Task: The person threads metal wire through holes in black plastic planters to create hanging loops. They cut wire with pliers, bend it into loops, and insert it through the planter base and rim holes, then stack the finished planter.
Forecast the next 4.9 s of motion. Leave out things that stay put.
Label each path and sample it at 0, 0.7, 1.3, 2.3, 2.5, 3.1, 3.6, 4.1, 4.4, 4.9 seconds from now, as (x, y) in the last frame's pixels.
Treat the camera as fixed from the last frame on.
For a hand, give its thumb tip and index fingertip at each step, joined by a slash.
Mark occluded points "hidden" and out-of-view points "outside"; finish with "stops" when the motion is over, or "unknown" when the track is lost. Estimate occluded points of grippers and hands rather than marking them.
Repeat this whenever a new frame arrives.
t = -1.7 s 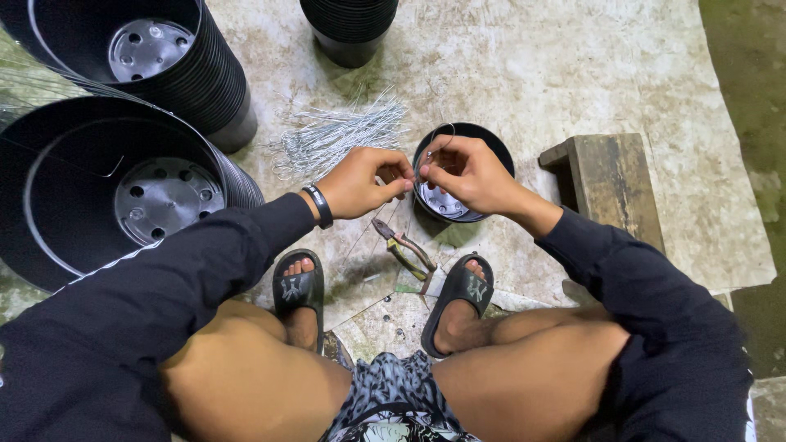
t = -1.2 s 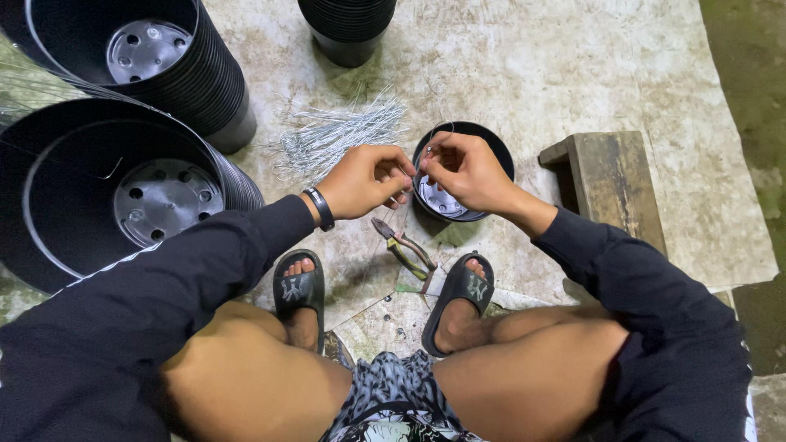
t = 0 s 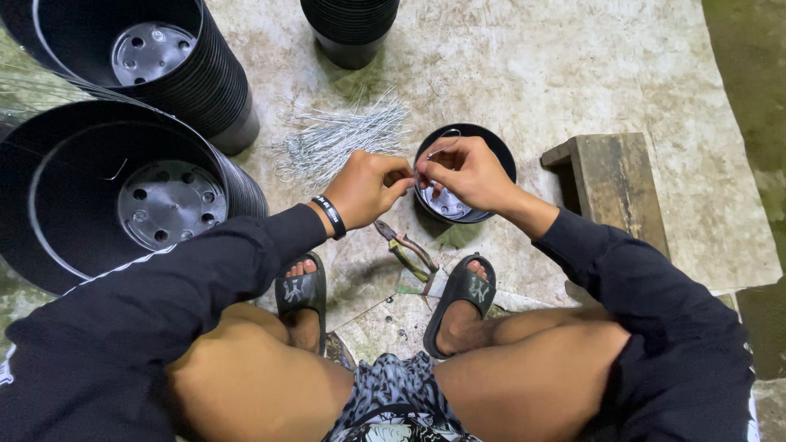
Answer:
left hand: (411, 182)/(409, 178) (411, 185)/(410, 181) (410, 186)/(408, 186) (406, 183)/(404, 186) (407, 188)/(404, 190) (410, 194)/(407, 189) (423, 194)/(425, 194) (423, 198)/(420, 189) (417, 187)/(416, 177) (417, 176)/(412, 174)
right hand: (421, 167)/(418, 172) (423, 173)/(421, 178) (428, 177)/(426, 177) (433, 182)/(430, 177) (433, 184)/(430, 179) (432, 178)/(433, 175) (423, 181)/(424, 180) (425, 181)/(425, 187) (429, 173)/(429, 174) (425, 169)/(425, 168)

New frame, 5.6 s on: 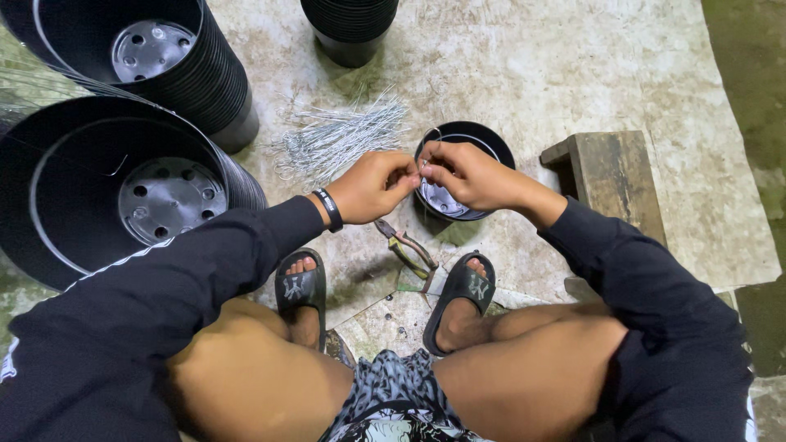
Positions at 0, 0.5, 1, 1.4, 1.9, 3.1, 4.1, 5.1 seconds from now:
looped wire hanger: (418, 173) (416, 168) (418, 165) (421, 156) (418, 160) (456, 139) (358, 133) (349, 102)
left hand: (417, 183)/(410, 181) (415, 176)/(408, 173) (417, 171)/(416, 169) (421, 164)/(421, 162) (415, 161)/(414, 156) (398, 169)/(399, 164) (361, 83)/(365, 84) (315, 60)/(319, 64)
right hand: (424, 174)/(424, 172) (421, 166)/(420, 166) (427, 156)/(426, 159) (428, 141)/(427, 148) (426, 158)/(421, 156) (470, 112)/(469, 121) (459, 160)/(443, 189) (458, 186)/(466, 210)

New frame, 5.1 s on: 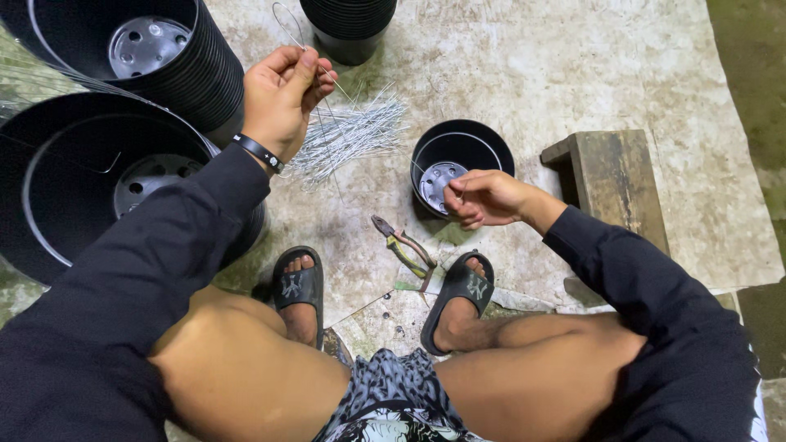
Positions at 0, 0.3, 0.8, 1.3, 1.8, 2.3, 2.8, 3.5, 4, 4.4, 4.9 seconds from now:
black plastic planter: (462, 168) (462, 168) (462, 168) (462, 168) (462, 168) (462, 168) (462, 168) (458, 169) (484, 152) (461, 181) (432, 228)
looped wire hanger: (344, 97) (343, 96) (342, 89) (336, 84) (340, 82) (344, 90) (450, 129) (529, 63) outside (589, 47) (638, 2)
left hand: (308, 54)/(313, 59) (305, 55)/(312, 59) (304, 57)/(308, 65) (298, 45)/(299, 48) (306, 45)/(308, 52) (325, 47)/(326, 50) (391, 14)/outside (442, 214)/(444, 212) (433, 162)/(445, 161) (332, 222)/(353, 213) (292, 244)/(313, 215)
right hand: (455, 183)/(464, 207) (463, 181)/(471, 198) (479, 204)/(485, 207) (453, 200)/(459, 201) (451, 189)/(458, 185) (449, 197)/(453, 203) (462, 167)/(456, 169) (511, 127)/(504, 129) (558, 40)/(552, 45) (603, 50)/(598, 59) (572, 164)/(566, 162)

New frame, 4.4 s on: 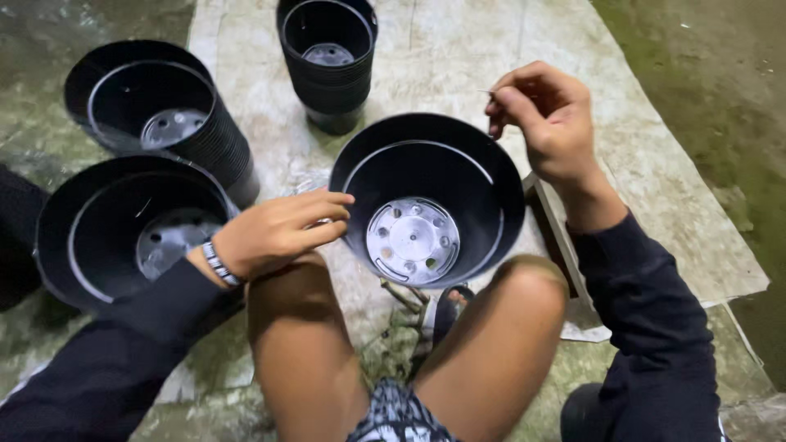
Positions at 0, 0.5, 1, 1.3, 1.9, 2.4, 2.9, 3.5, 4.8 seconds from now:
black plastic planter: (426, 200) (405, 235) (400, 237) (383, 246) (378, 243) (381, 246) (379, 239) (384, 236) (393, 241)
looped wire hanger: (495, 90) (505, 55) (525, 62) (410, 76) (444, 93) (427, 90) (395, 69) (469, 61) (408, 53)
left hand: (323, 238)/(339, 228) (290, 248)/(305, 219) (308, 132)/(319, 115) (314, 166)/(322, 152) (322, 178)/(327, 165) (324, 179)/(329, 167) (323, 187)/(329, 172) (339, 198)/(348, 181) (349, 185)/(354, 169)
right hand: (505, 91)/(503, 97) (494, 165)/(491, 165) (519, 182)/(516, 185) (516, 192)/(514, 193) (489, 207)/(486, 202) (483, 207)/(476, 205) (464, 184)/(457, 180) (454, 158)/(447, 155) (437, 189)/(450, 162)

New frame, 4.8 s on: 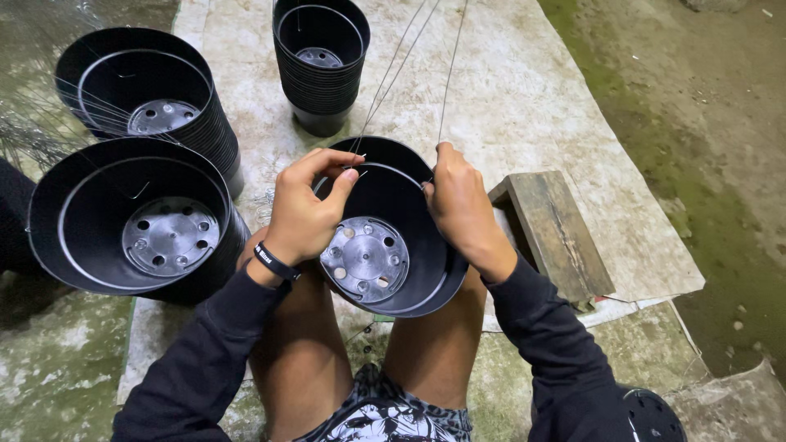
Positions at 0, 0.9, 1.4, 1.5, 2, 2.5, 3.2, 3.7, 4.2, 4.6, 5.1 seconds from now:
black plastic planter: (387, 227) (388, 225) (388, 214) (388, 215) (385, 200) (383, 233) (385, 237) (390, 233) (391, 232) (389, 238) (393, 230)
looped wire hanger: (408, 59) (417, 70) (410, 67) (405, 66) (370, 69) (382, 94) (384, 103) (386, 102) (388, 100) (383, 102) (342, 100)
left hand: (352, 172)/(356, 158) (344, 170)/(351, 157) (300, 150)/(308, 134) (291, 148)/(299, 132) (302, 167)/(311, 150) (355, 198)/(363, 182) (361, 206)/(366, 187) (362, 203)/(364, 186) (362, 205)/(365, 186) (367, 215)/(366, 194) (365, 229)/(355, 225)
right hand: (426, 183)/(439, 159) (430, 165)/(442, 146) (317, 270)/(336, 206) (293, 287)/(309, 221) (392, 243)/(382, 213) (434, 236)/(433, 212) (429, 237)/(429, 214) (423, 239)/(422, 215) (422, 240)/(420, 217) (421, 244)/(418, 223) (424, 250)/(420, 237)

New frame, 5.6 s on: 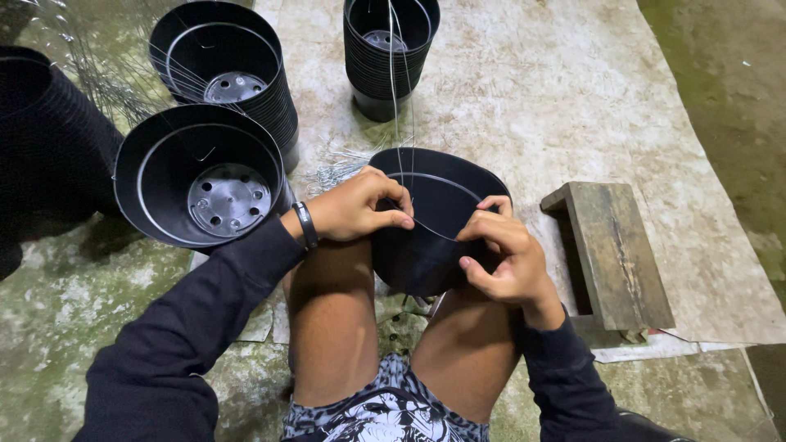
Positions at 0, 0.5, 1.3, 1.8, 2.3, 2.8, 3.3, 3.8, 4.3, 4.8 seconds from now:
black plastic planter: (434, 221) (426, 221) (422, 224) (424, 230) (422, 229) (426, 227) (424, 229) (432, 228) (472, 142) (488, 102)
looped wire hanger: (397, 88) (409, 92) (437, 101) (434, 105) (438, 104) (439, 105) (429, 110) (404, 87) (417, 30) (407, 42)
left hand: (409, 226)/(403, 219) (431, 238)/(423, 228) (435, 243)/(425, 237) (431, 246)/(430, 236) (433, 242)/(426, 238) (428, 246)/(436, 245) (429, 251)/(434, 233) (437, 248)/(434, 236) (436, 137)/(427, 132) (429, 119)/(416, 116)
right hand: (465, 263)/(463, 243) (431, 215)/(431, 202) (448, 208)/(454, 208) (445, 217)/(448, 213) (444, 216)/(450, 213) (441, 210)/(447, 209) (443, 235)/(444, 219) (487, 268)/(486, 255) (467, 184)/(471, 177) (455, 161)/(460, 164)

